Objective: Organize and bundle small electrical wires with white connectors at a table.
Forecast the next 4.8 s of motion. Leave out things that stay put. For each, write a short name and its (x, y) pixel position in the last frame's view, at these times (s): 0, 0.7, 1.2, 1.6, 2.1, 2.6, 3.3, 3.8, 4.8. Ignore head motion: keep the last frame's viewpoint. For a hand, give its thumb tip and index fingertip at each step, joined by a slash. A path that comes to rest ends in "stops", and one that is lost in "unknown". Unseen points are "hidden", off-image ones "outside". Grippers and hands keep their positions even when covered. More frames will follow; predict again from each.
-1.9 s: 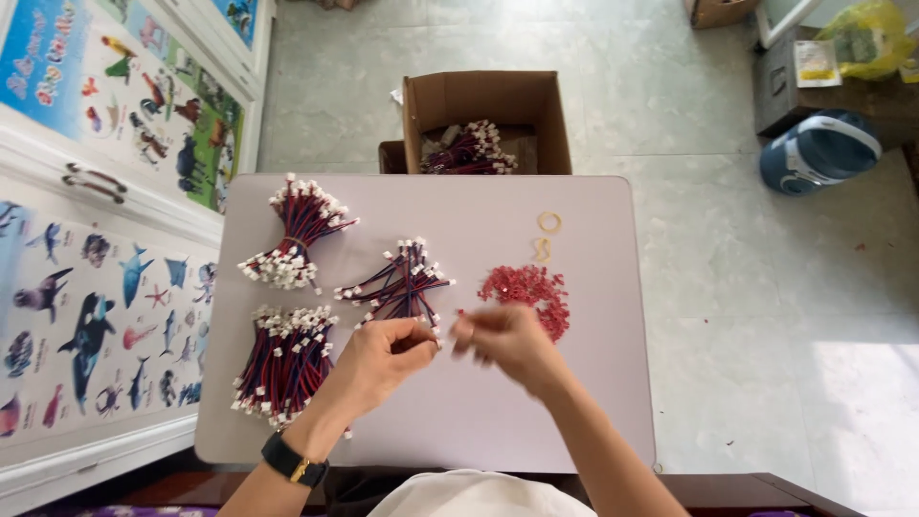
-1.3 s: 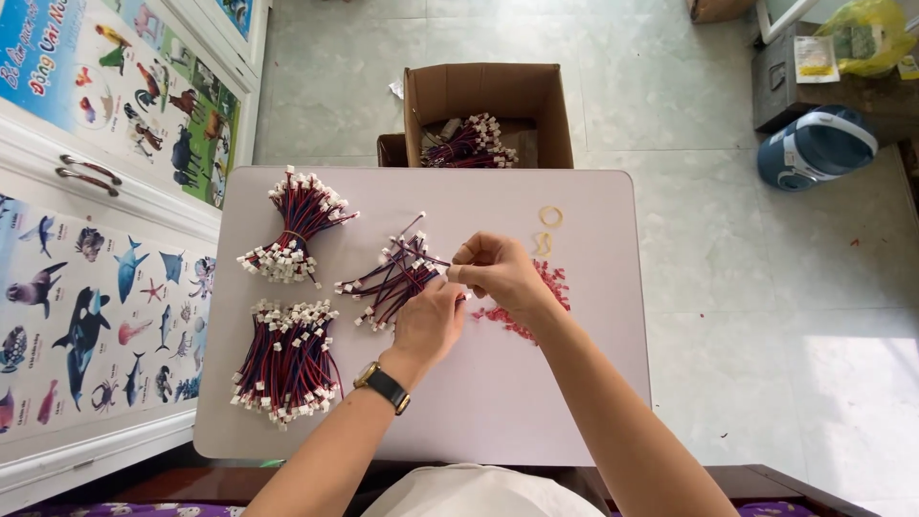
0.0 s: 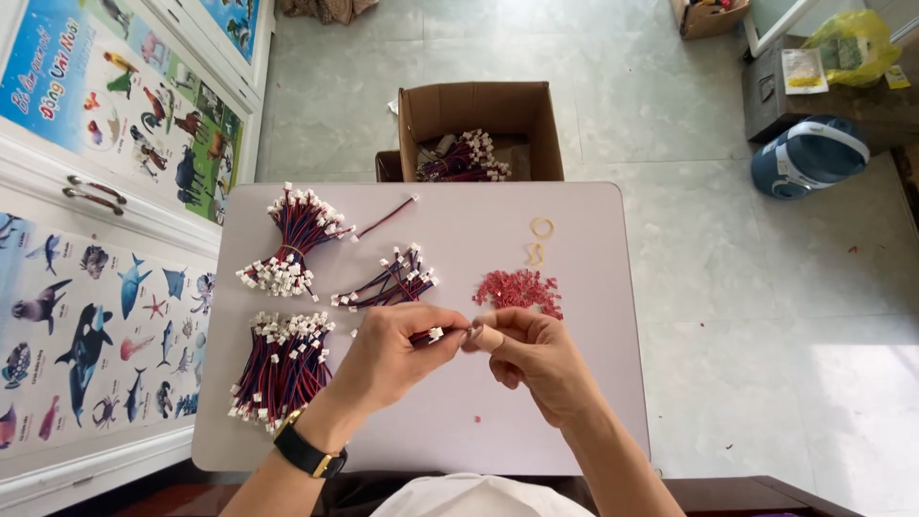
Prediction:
bunch of red and blue wires with white connectors: (425, 337) (404, 316) (389, 313) (462, 310) (472, 305) (469, 328) (448, 333) (432, 343) (383, 279)
red and blue wire with white connectors: (385, 218) (385, 218) (375, 210) (441, 219) (488, 325) (490, 318) (475, 330) (475, 345) hidden
left hand: (461, 344)/(472, 333) (443, 336)/(438, 319) (406, 320)/(403, 323) (461, 318)/(459, 314) (487, 315)/(480, 315) (486, 330)/(492, 317) (469, 333)/(479, 325) (469, 347)/(476, 343) (403, 282)/(392, 294)
right hand: (483, 332)/(477, 328) (439, 322)/(430, 326) (419, 194)/(414, 198) (492, 209)/(488, 204) (496, 321)/(490, 325) (506, 314)/(494, 314) (487, 330)/(486, 327) (486, 340)/(481, 345) (446, 284)/(439, 278)

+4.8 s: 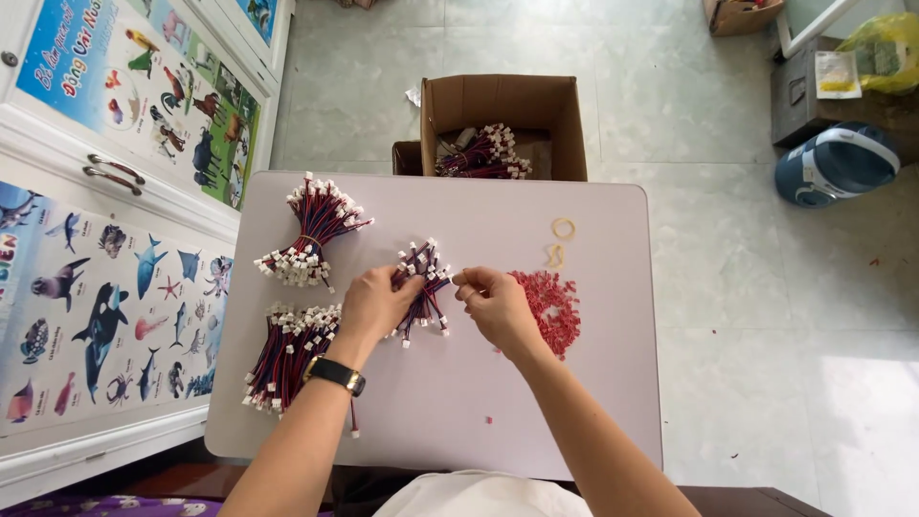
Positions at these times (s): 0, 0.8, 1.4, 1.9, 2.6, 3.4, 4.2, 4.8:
bunch of red and blue wires with white connectors: (398, 280) (423, 293) (505, 343) (498, 321) (484, 347) (461, 351) (452, 338) (378, 326)
red and blue wire with white connectors: hidden hidden (574, 319) (531, 342) (514, 349) (491, 352) hidden hidden
left hand: (418, 285)/(405, 296) (434, 303)/(427, 314) (503, 352)/(506, 344) (525, 343)/(521, 330) (512, 352)/(520, 349) (495, 356)/(492, 360) (482, 362)/(479, 366) (397, 327)/(392, 360)
right hand: (463, 290)/(456, 283) (483, 332)/(483, 322) (617, 311)/(606, 315) (547, 347)/(546, 331) (517, 341)/(510, 347) (504, 344)/(497, 353) (494, 352)/(491, 359) (450, 289)/(444, 281)

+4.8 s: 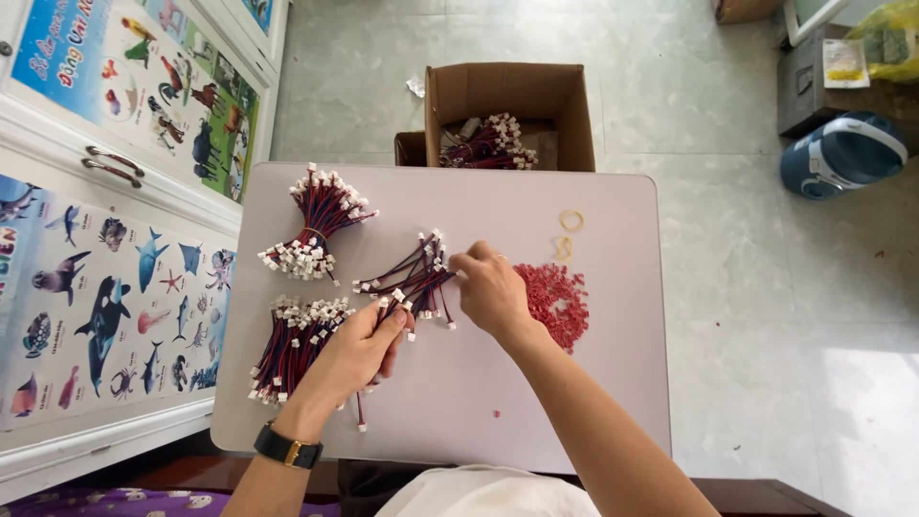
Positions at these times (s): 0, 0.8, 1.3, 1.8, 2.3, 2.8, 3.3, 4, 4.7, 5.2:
bunch of red and blue wires with white connectors: (386, 313) (508, 403) (483, 338) (470, 331) (466, 343) (450, 318) (397, 321) (501, 303) (473, 310) (458, 314)
red and blue wire with white connectors: (435, 277) (515, 238) (507, 343) (507, 338) hidden hidden hidden hidden hidden hidden
red and blue wire with white connectors: hidden hidden hidden hidden hidden hidden (432, 273) (464, 258) (498, 309) hidden
left hand: (406, 314)/(401, 346) (499, 408)/(499, 403) (507, 340)/(500, 338) (503, 339)/(495, 350) (484, 344)/(490, 350) (489, 347)/(486, 344) (414, 325)/(418, 344) (490, 316)/(489, 306) (503, 310)/(486, 322) (499, 311)/(499, 311)
right hand: (457, 277)/(451, 268) (553, 288)/(558, 277) (505, 339)/(504, 342) (510, 337)/(506, 327) (499, 330)/(493, 341) (479, 333)/(474, 344) (445, 268)/(440, 264) (476, 244)/(470, 238) (512, 295)/(506, 309) (503, 294)/(497, 308)

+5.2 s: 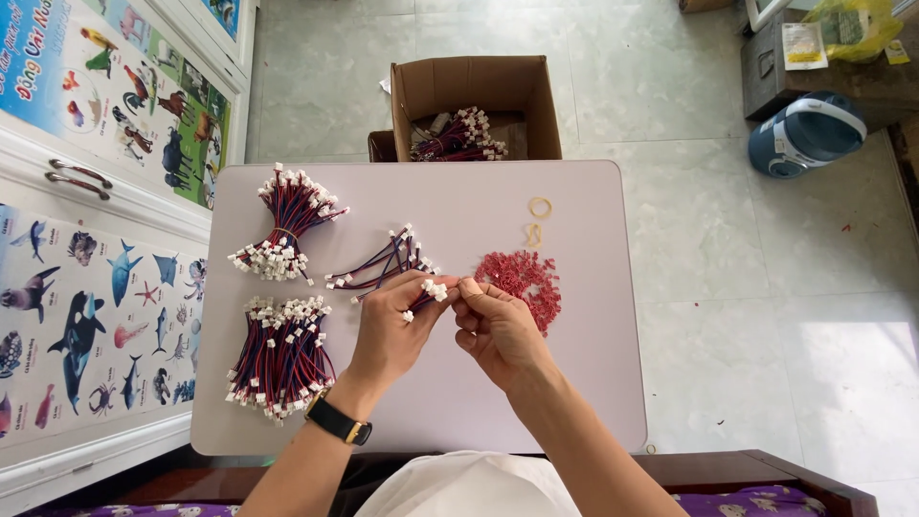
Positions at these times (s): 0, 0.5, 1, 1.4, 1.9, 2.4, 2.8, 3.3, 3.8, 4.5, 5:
bunch of red and blue wires with white connectors: (422, 300) (405, 283) (364, 307) (459, 284) (469, 284) (451, 299) (447, 313) (434, 316) (421, 315) (405, 298) (377, 332)
red and blue wire with white connectors: hidden hidden (400, 262) (410, 250) (517, 259) (487, 298) hidden hidden hidden hidden hidden
left hand: (461, 295)/(461, 295) (441, 304)/(439, 296) (381, 297)/(391, 313) (462, 294)/(456, 299) (478, 298)/(472, 297) (494, 305)/(492, 307) (466, 313)/(466, 316) (460, 324)/(453, 324) (462, 328)/(456, 330) (438, 333)/(444, 322) (390, 328)/(396, 347)
right hand: (466, 279)/(462, 293) (444, 283)/(446, 298) (408, 242)/(399, 239) (417, 235)/(421, 232) (545, 257)/(542, 246) (498, 297)/(486, 304) (484, 317)/(476, 310) (471, 314)/(468, 324) (472, 316)/(472, 326) (447, 316)/(450, 328) (393, 239)/(387, 218)

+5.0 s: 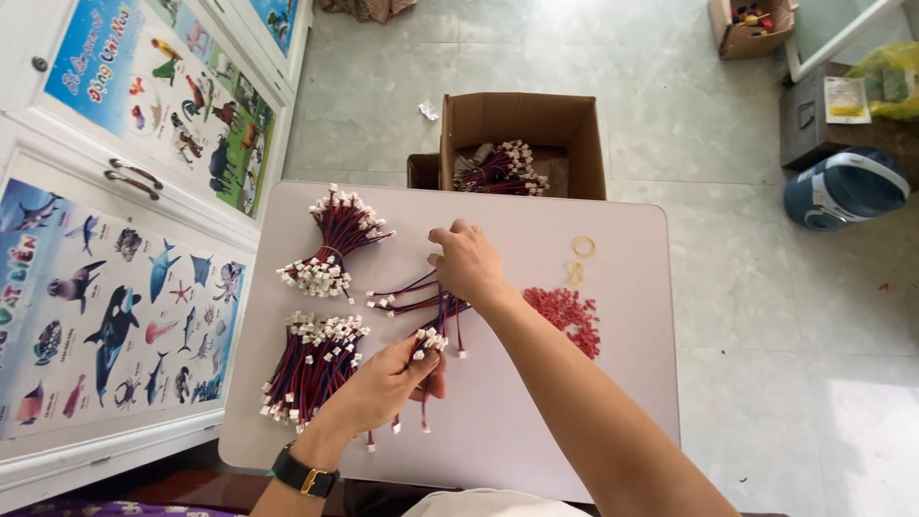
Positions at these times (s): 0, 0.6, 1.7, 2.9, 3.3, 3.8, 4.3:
bunch of red and blue wires with white connectors: (422, 356) (520, 320) (510, 335) (478, 337) (444, 323) (490, 295) (502, 294)
red and blue wire with white connectors: (439, 287) (492, 263) (527, 363) hidden hidden hidden hidden
red and blue wire with white connectors: hidden hidden hidden hidden hidden (437, 232) (584, 307)
left hand: (436, 353)/(440, 373) (510, 334)/(505, 326) (555, 349)/(544, 340) (520, 362)/(523, 352) (467, 343)/(467, 362) (500, 306)/(490, 306) (511, 308)/(504, 309)
right hand: (437, 260)/(433, 238) (517, 227)/(509, 219) (542, 341)/(533, 341) (522, 350)/(516, 352) (482, 331)/(474, 330) (482, 236)/(480, 230) (616, 310)/(612, 301)

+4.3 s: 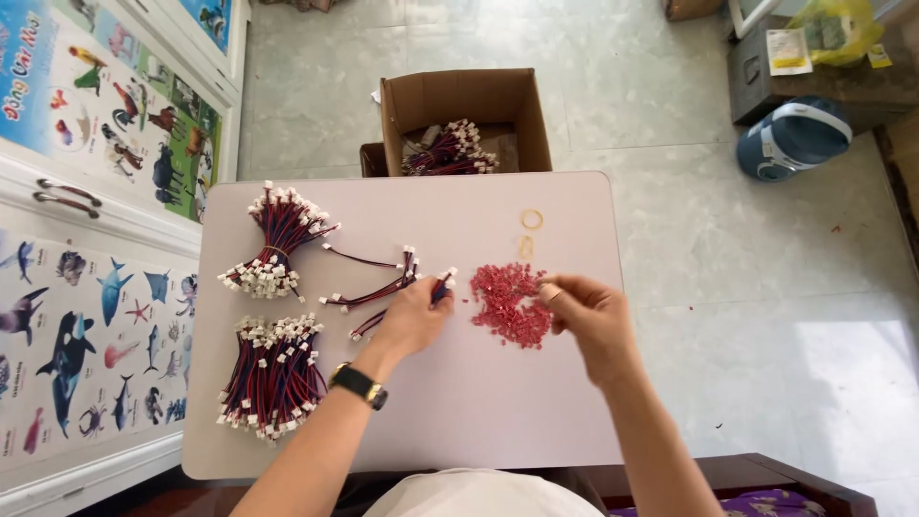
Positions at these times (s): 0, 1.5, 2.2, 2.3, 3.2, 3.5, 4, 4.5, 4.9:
bunch of red and blue wires with white connectors: (441, 289) (434, 343) (422, 328) (410, 327) (474, 286) (452, 288) (442, 320) (450, 327) (443, 324)
red and blue wire with white connectors: (511, 292) (469, 346) hidden hidden hidden hidden hidden hidden hidden
red and blue wire with white connectors: (363, 260) (363, 260) (363, 260) (363, 260) (492, 218) (495, 310) (481, 316) (483, 325) (476, 328)
left hand: (449, 301)/(446, 303) (463, 350)/(463, 347) (457, 346)/(452, 338) (450, 343)/(432, 354) (466, 296)/(462, 291) (481, 300)/(473, 309) (487, 330)/(483, 323) (479, 332)/(483, 325) (472, 343)/(470, 330)
right hand: (541, 291)/(539, 282) (478, 344)/(476, 339) (453, 335)/(449, 340) (438, 336)/(436, 339) (534, 230)/(529, 225) (519, 294)/(513, 300) (494, 319)/(482, 319) (494, 329)/(483, 328) (485, 340)/(480, 309)

